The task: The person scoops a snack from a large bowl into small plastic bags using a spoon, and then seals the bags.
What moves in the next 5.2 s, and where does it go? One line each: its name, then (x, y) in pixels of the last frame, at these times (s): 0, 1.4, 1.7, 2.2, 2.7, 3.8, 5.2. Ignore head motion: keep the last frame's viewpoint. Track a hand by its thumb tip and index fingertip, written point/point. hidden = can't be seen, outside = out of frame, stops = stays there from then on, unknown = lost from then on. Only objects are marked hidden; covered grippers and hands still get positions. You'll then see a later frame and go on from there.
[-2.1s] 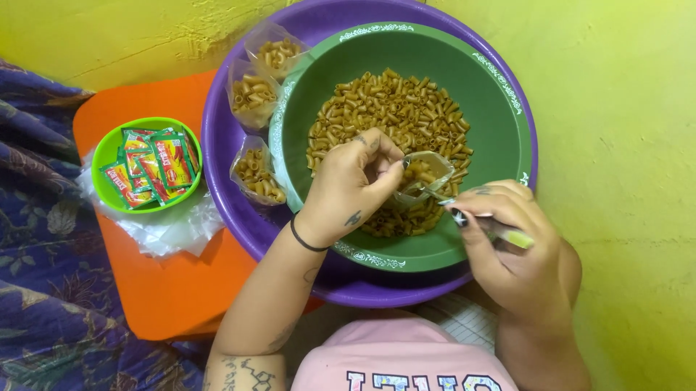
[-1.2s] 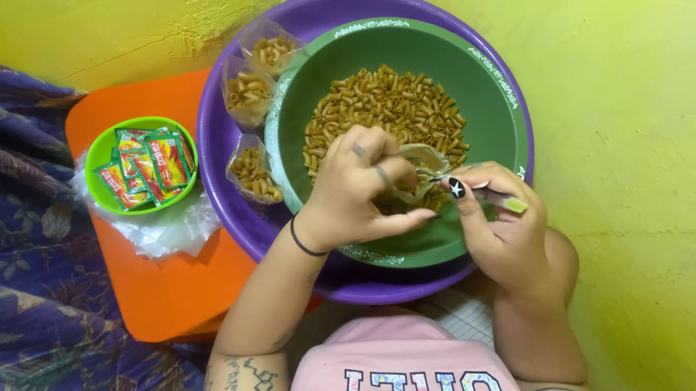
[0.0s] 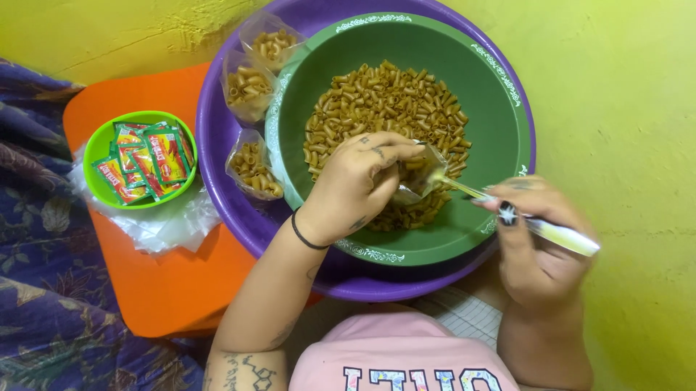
metal spoon: (489, 201) (542, 183) (514, 180) (474, 168) (530, 160) (517, 154) (511, 190)
small clear plastic snack bag: (420, 174) (404, 171) (415, 171) (414, 172) (413, 174) (413, 176) (417, 178)
left hand: (393, 166)/(420, 150) (374, 149)/(395, 135) (424, 205)/(418, 188) (407, 167)/(407, 160) (391, 156)/(383, 137) (392, 162)/(379, 163) (389, 156)/(393, 142)
right hand: (504, 209)/(491, 207) (609, 214)/(585, 194) (545, 168)/(533, 176) (494, 164)/(486, 166) (567, 140)/(558, 153) (555, 138)/(546, 146) (532, 194)/(525, 184)

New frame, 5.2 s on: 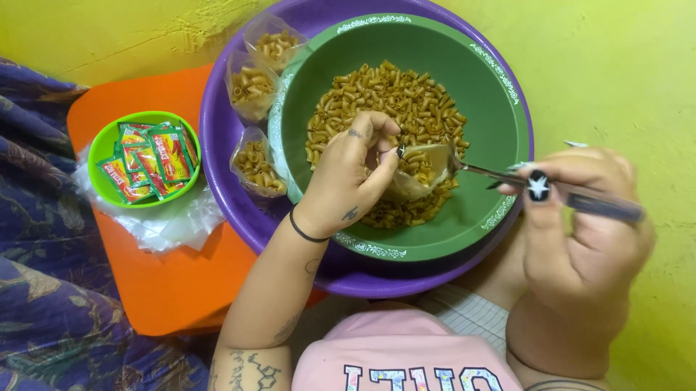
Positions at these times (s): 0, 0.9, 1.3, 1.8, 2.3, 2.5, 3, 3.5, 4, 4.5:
metal spoon: (511, 180) (537, 157) (539, 165) (480, 186) (527, 187) (511, 179) (509, 179) (522, 187) (493, 190) (464, 187)
left hand: (391, 150)/(395, 136) (418, 192)/(418, 184) (417, 185)/(415, 181) (401, 162)/(401, 152) (394, 158)/(399, 145) (393, 162)/(403, 149) (417, 180)/(403, 158) (404, 182)/(401, 168) (414, 173)/(395, 149) (394, 163)/(400, 148)
right hand: (531, 184)/(524, 174) (597, 148)/(597, 151) (584, 154)/(591, 151) (496, 191)/(507, 195) (562, 206)/(585, 210) (537, 193)/(553, 198) (532, 189)/(548, 203) (550, 188)/(569, 204) (507, 200)/(520, 204) (474, 200)/(483, 199)

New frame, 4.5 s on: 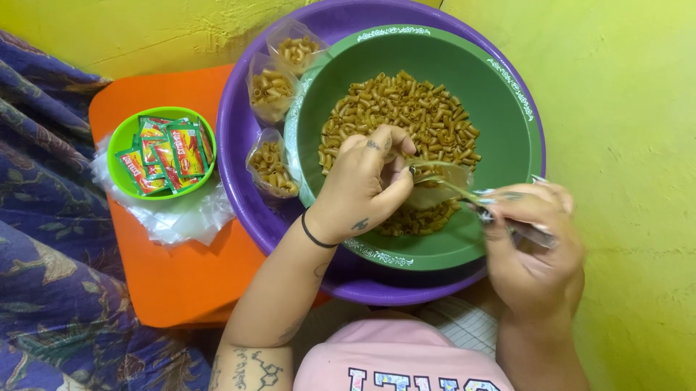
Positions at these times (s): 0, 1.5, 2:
right hand: (483, 212)/(491, 212) (495, 206)/(496, 205) (501, 208)/(504, 207)

